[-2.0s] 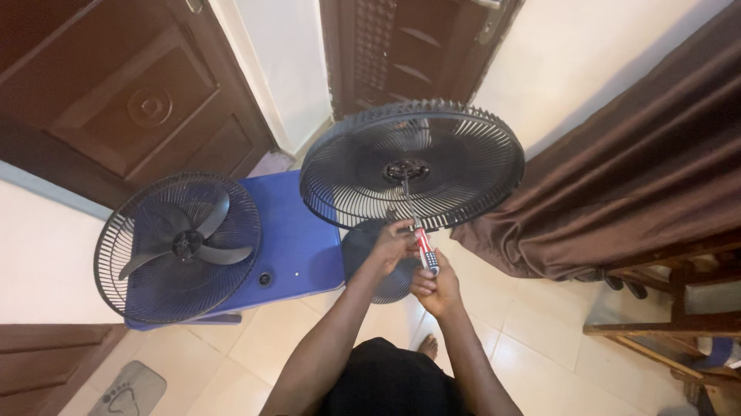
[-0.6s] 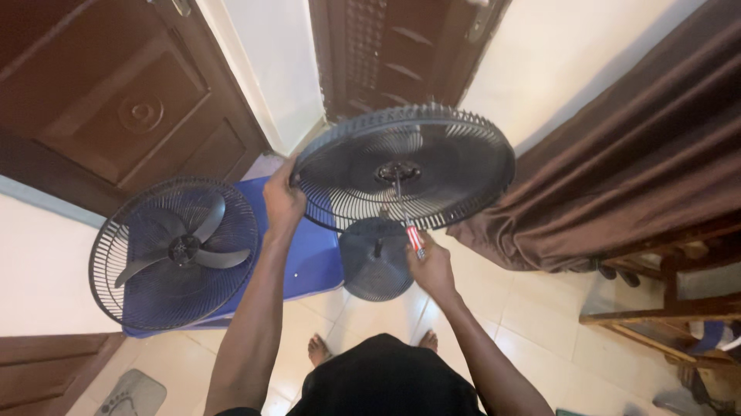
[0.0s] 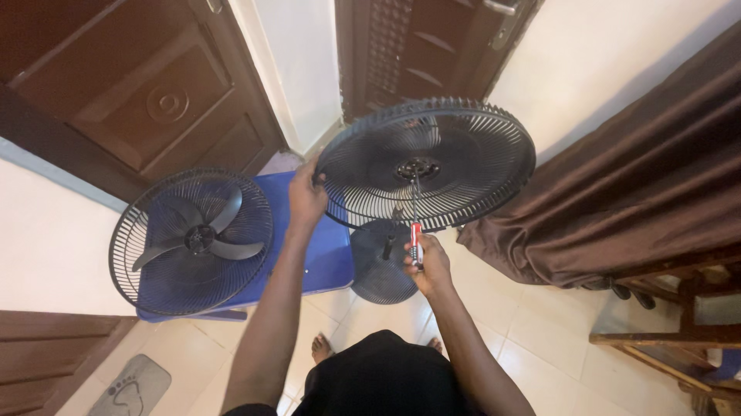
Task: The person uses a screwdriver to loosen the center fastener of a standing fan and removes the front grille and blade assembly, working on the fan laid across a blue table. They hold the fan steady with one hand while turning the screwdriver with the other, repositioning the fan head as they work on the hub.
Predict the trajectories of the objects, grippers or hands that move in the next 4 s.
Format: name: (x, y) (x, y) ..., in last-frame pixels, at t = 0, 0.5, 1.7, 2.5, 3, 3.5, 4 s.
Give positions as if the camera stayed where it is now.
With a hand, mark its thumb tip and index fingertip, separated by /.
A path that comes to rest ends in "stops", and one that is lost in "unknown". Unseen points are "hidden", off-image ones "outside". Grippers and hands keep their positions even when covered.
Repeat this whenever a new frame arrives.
screwdriver with stars-and-stripes handle: (417, 230) (419, 231) (437, 239) (448, 232) (469, 253) (444, 289) (465, 275)
left hand: (319, 177)/(320, 149) (409, 224)/(423, 225) (423, 184)/(424, 184) (425, 178)/(426, 178) (433, 183)/(432, 178) (427, 182)/(425, 180) (436, 214)/(433, 211)
right hand: (421, 236)/(418, 239) (426, 235)/(414, 233) (433, 249)/(441, 239) (447, 251)/(455, 234) (472, 269)/(473, 255) (444, 306)/(444, 295) (466, 292)/(468, 282)

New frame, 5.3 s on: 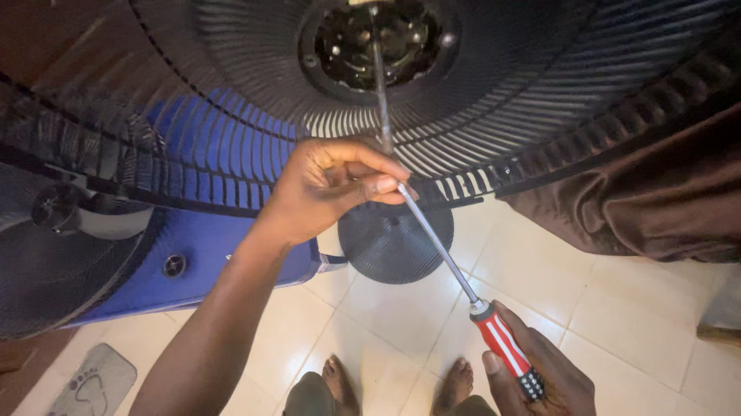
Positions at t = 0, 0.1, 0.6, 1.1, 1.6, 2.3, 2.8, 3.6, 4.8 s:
screwdriver with stars-and-stripes handle: (478, 307) (483, 307) (510, 307) (553, 303) (541, 295) (465, 247) (447, 230) (411, 204) (331, 188)
black standing fan with rear grille: (376, 46) (376, 46) (376, 46) (376, 46) (376, 46) (376, 46) (376, 46) (374, 50) (353, 1)
left hand: (390, 184)/(400, 173) (395, 175)/(404, 165) (420, 149)/(431, 136) (432, 128)/(441, 122) (435, 145)/(448, 130) (377, 110)/(365, 86) (180, 206)/(150, 217) (86, 139)/(67, 124) (28, 100)/(6, 48)
right hand: (493, 351)/(503, 306) (495, 352)/(505, 307) (532, 362)/(535, 310) (588, 367)/(597, 296) (575, 350)/(572, 297) (475, 301)/(486, 252) (452, 281)/(464, 235) (417, 300)/(448, 223) (318, 245)/(342, 271)

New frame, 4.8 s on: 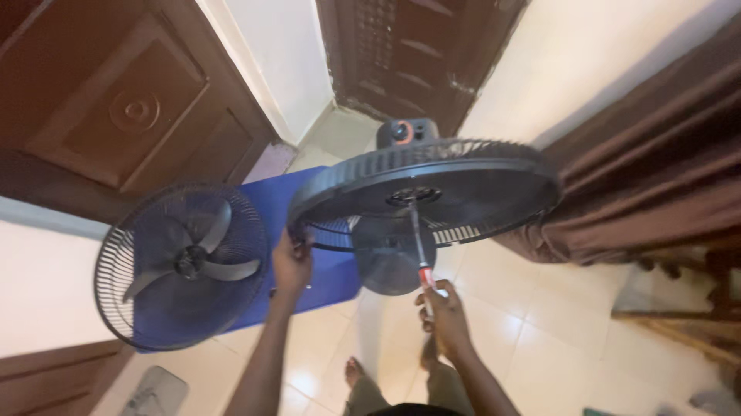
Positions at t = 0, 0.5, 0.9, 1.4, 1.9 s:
screwdriver with stars-and-stripes handle: (425, 270) (447, 253) (448, 253) (445, 257) (446, 242)
black standing fan with rear grille: (413, 195) (445, 179) (436, 188) (443, 193) (455, 168)
left hand: (307, 240)/(300, 223) (409, 89)/(411, 64) (423, 145)/(437, 110) (432, 148)/(444, 111) (327, 187)/(344, 193)
right hand: (426, 286)/(429, 292) (444, 272)/(450, 277) (446, 268)/(451, 274) (455, 268)/(437, 275) (441, 258)/(454, 259)

